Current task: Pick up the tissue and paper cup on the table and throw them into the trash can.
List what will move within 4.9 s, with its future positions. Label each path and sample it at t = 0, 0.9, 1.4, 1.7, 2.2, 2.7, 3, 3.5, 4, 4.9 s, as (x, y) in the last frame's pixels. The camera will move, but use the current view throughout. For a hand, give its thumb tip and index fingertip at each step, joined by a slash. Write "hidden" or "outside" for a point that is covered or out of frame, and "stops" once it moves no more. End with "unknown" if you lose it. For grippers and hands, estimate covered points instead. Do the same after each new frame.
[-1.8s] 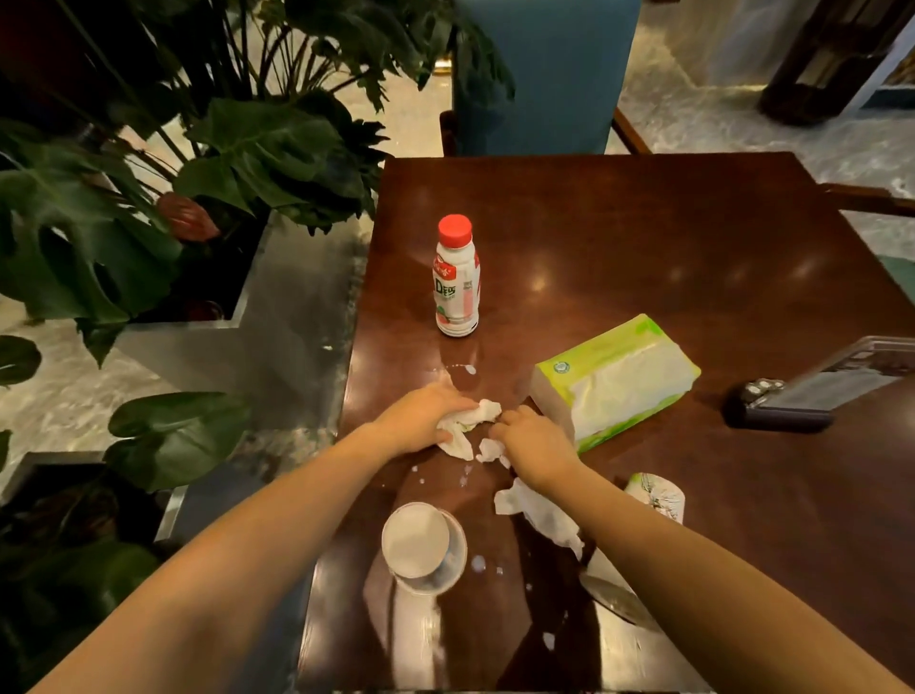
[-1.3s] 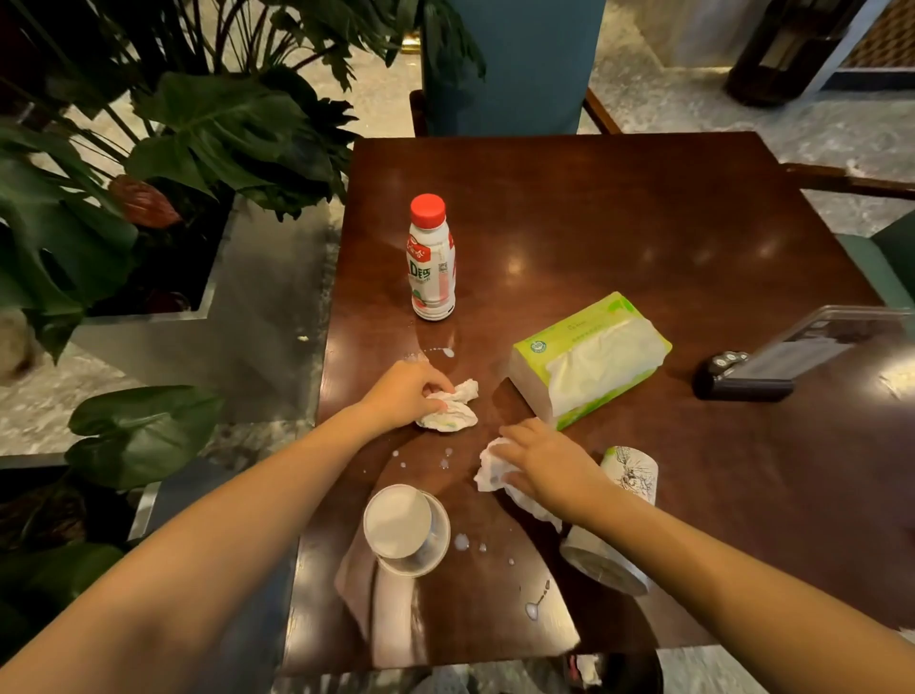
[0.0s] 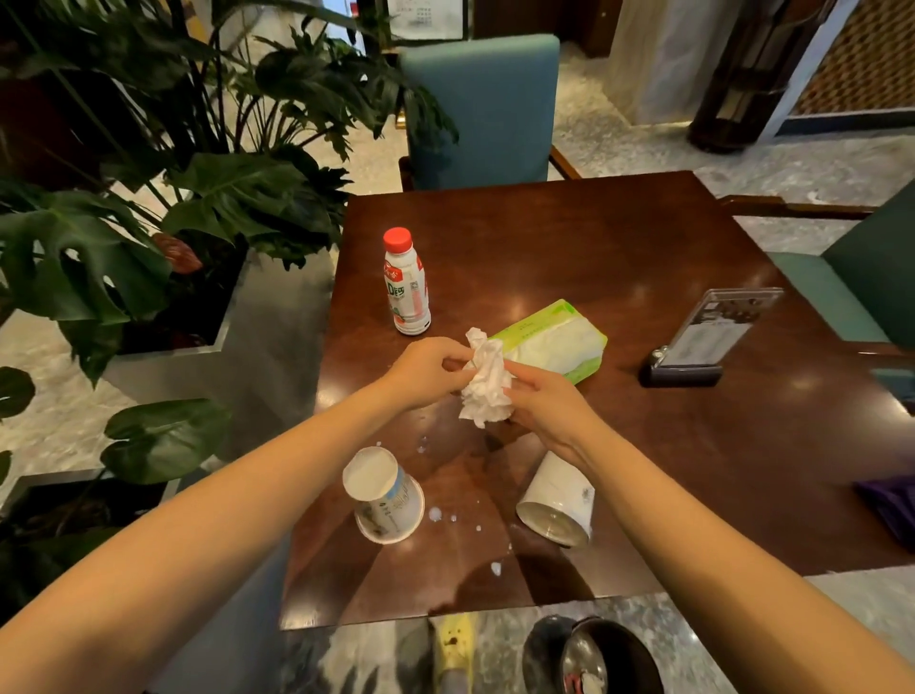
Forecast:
crumpled white tissues: (485, 379) (493, 405) (491, 405) (488, 409) (481, 405) (527, 404) (594, 418) (756, 484) (713, 657) (583, 669)
white printed paper cup: (559, 498) (558, 489) (542, 476) (522, 487) (535, 412) (577, 412) (649, 434) (816, 528) outside outside
left hand: (473, 370)/(471, 375) (487, 416)/(481, 417) (486, 417)/(477, 419) (488, 420)/(477, 427) (499, 420)/(482, 431) (544, 404)/(555, 423) (621, 432)/(625, 452) (860, 579)/(853, 517) outside/(757, 666) (632, 689)/(625, 669)
right hand: (492, 397)/(481, 367) (572, 461)/(544, 413) (576, 477)/(554, 444) (552, 520)/(539, 457) (537, 430)/(570, 418) (581, 415)/(577, 425) (655, 444)/(655, 450) (863, 555)/(829, 537) outside/(770, 689) outside

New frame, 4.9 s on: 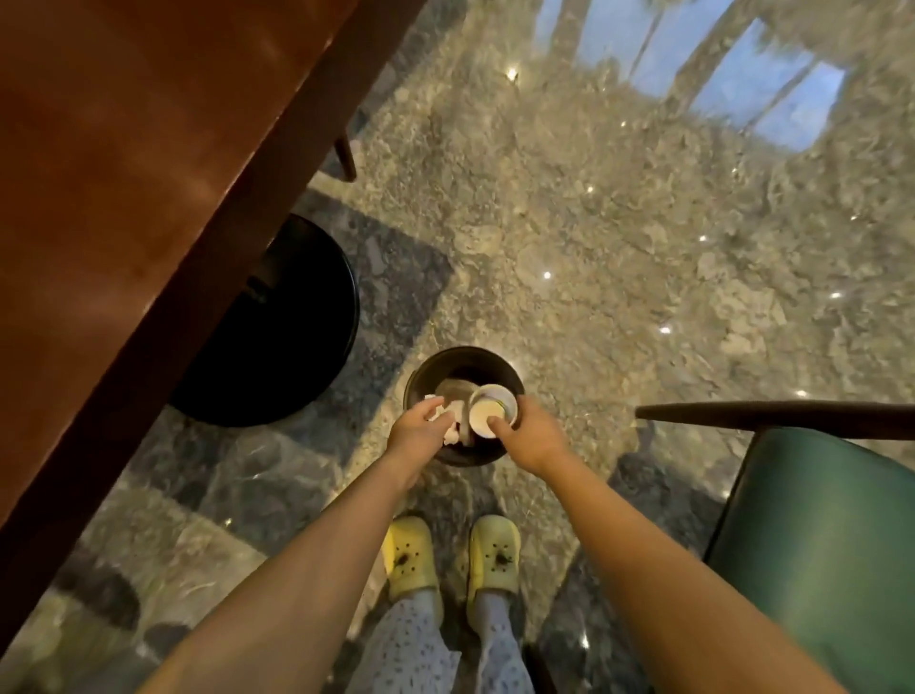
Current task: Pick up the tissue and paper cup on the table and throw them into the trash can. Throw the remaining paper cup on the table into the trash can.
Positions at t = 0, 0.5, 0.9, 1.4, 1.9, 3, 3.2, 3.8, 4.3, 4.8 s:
left hand: (454, 412)/(444, 398) (483, 374)/(467, 370) (593, 34)/(491, 107) unknown
right hand: (489, 417)/(514, 401) (529, 379)/(551, 360) (736, 1)/(720, 39) unknown

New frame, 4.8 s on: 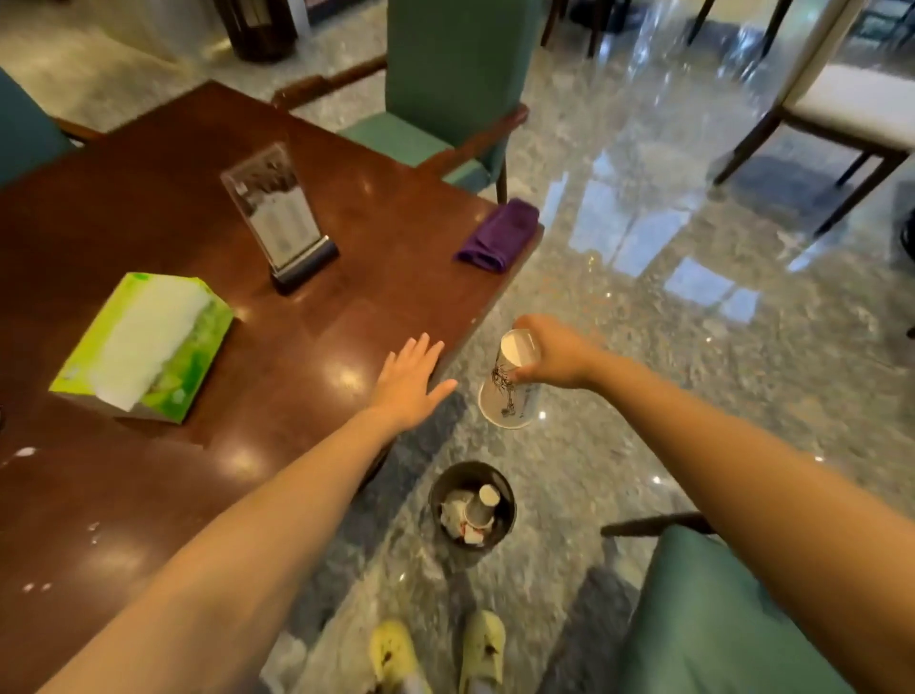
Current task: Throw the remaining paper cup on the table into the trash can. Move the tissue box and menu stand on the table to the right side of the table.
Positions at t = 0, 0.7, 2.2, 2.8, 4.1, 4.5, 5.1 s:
white and blue paper cup: (512, 378) (476, 476) hidden hidden hidden hidden hidden
green tissue box: (143, 346) (143, 346) (143, 346) (143, 346) (129, 336) (99, 273) (182, 146)
clear menu stand with black base: (280, 219) (280, 219) (280, 219) (280, 219) (280, 219) (280, 219) (299, 178)
left hand: (456, 378)/(439, 339) (449, 390)/(436, 344) (150, 285)/(157, 262) (97, 390)/(28, 349) (140, 362)/(98, 343) (113, 307)/(76, 283) (193, 185)/(160, 168)
right hand: (508, 377)/(514, 331) (478, 479)/(490, 442) (269, 270)/(296, 212) (148, 366)/(88, 290) (164, 319)/(102, 274) (222, 198)/(199, 157) (292, 109)/(285, 114)

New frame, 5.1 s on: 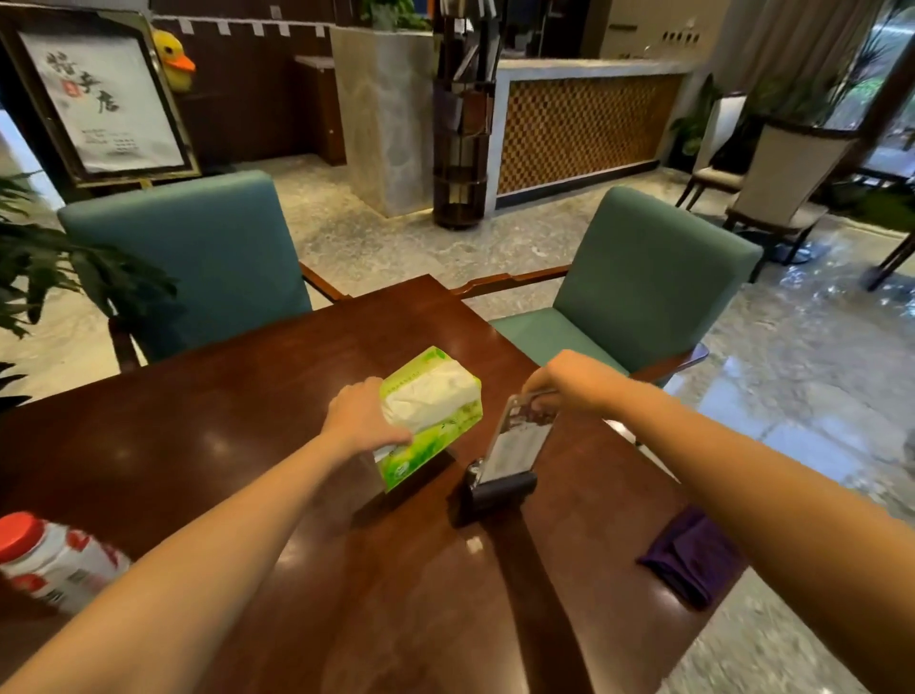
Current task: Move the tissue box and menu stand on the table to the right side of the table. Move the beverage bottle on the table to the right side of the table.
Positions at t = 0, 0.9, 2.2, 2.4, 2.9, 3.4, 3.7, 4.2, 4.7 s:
green tissue box: (426, 415) (531, 371) (517, 370) stops
clear menu stand with black base: (512, 452) (572, 404) (564, 411) stops
white beverage bottle with red cap: (60, 564) (60, 564) (60, 564) (60, 564) (60, 575) (91, 564) (105, 543) (347, 426) (563, 447)
left hand: (415, 438)/(387, 399) (526, 384)/(503, 354) (159, 414)/(153, 392) (4, 513)/(5, 467) (44, 637)/(13, 548) (110, 593)/(89, 555) (108, 584)/(101, 531) (351, 469)/(340, 421) (584, 477)/(562, 453)
right hand: (535, 401)/(522, 396) (590, 362)/(578, 362) (264, 400)/(285, 371) (123, 463)/(153, 413) (1, 571)/outside (5, 552)/outside (10, 525)/(11, 489) (311, 390)/(303, 362) (586, 413)/(567, 391)

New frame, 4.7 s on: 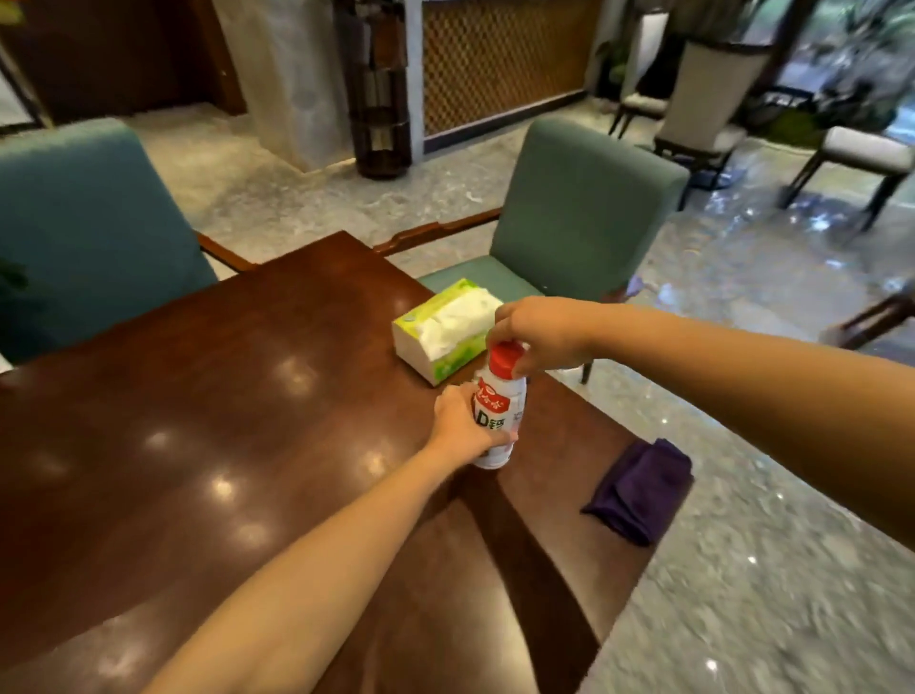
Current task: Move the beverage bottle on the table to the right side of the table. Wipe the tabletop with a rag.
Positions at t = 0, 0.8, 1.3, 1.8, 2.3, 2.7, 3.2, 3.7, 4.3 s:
white beverage bottle with red cap: (497, 406) (547, 396) (547, 396) (547, 396) (547, 396) (547, 396) (547, 396) hidden hidden
purple rag: (640, 489) (640, 489) (645, 492) (629, 513) (371, 509) (17, 541) (126, 614) (131, 647) (63, 607)
left hand: (517, 440)/(493, 416) (570, 461)/(539, 436) (625, 510)/(613, 480) (615, 516)/(604, 514) (319, 510)/(315, 499) outside (41, 660)/(71, 629) outside outside
right hand: (509, 372)/(488, 349) (621, 414)/(612, 378) (659, 469)/(645, 441) (632, 476)/(620, 472) (363, 464)/(356, 452) (48, 475)/(64, 463) (188, 629)/(192, 591) (51, 691)/(79, 605) outside

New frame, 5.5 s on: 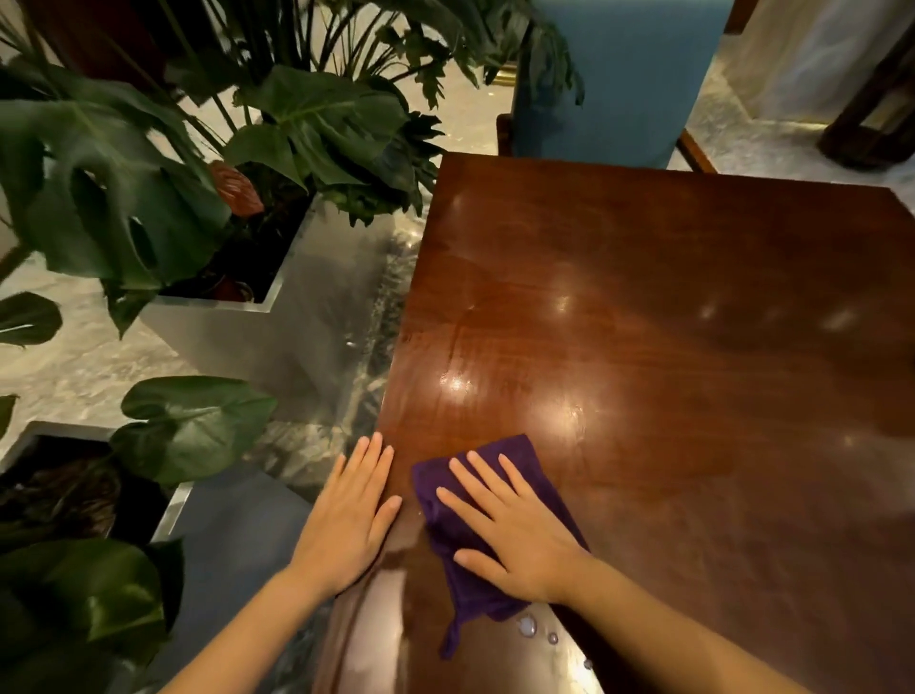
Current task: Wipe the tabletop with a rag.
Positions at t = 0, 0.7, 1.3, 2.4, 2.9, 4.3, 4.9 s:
purple rag: (490, 527) (488, 368) (763, 425) (462, 495) (476, 598) outside (429, 665)
left hand: (399, 492)/(386, 444) (483, 466)/(452, 407) (540, 476)/(494, 411) (407, 638)/(369, 582) outside/(354, 643) outside/(417, 645) outside/(304, 657)
right hand: (451, 547)/(439, 481) (450, 367)/(458, 327) (718, 409)/(732, 375) (409, 496)/(424, 439) (424, 619)/(426, 541) outside/(640, 636) (369, 680)/(395, 614)

